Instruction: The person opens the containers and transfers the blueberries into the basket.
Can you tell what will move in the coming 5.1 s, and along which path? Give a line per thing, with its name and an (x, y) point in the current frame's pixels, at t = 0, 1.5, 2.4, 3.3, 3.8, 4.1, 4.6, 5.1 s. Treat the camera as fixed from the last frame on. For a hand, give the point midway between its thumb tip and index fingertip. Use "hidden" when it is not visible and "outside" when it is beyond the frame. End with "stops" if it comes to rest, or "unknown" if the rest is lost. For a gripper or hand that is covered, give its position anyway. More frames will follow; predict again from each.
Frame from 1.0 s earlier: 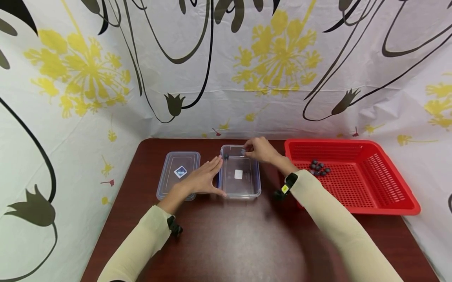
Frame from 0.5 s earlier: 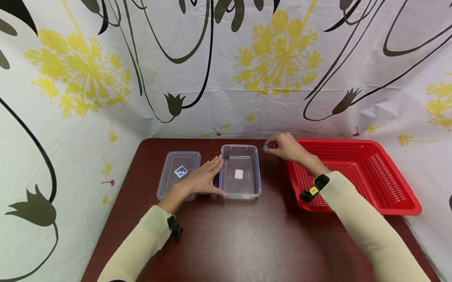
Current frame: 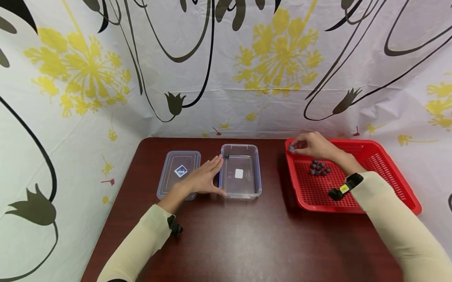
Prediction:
blueberry: (292, 149) (330, 165) stops
right hand: (295, 150) (335, 167) (332, 161) (301, 149) (273, 150) (259, 151) (246, 154) (237, 156)

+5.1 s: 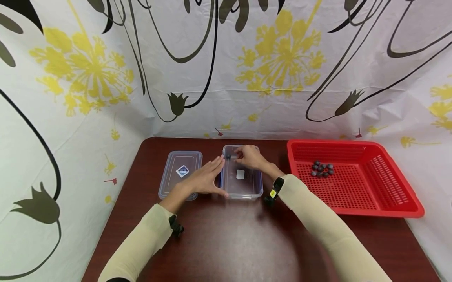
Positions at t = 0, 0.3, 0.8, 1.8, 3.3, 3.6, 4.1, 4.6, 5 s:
blueberry: (228, 157) (228, 157) (228, 157) (229, 158) (238, 154) (251, 149) (280, 146) (308, 151) (320, 158)
right hand: (238, 157) (236, 158) (236, 159) (235, 159) (242, 155) (256, 151) (284, 148) (311, 154) (324, 160)

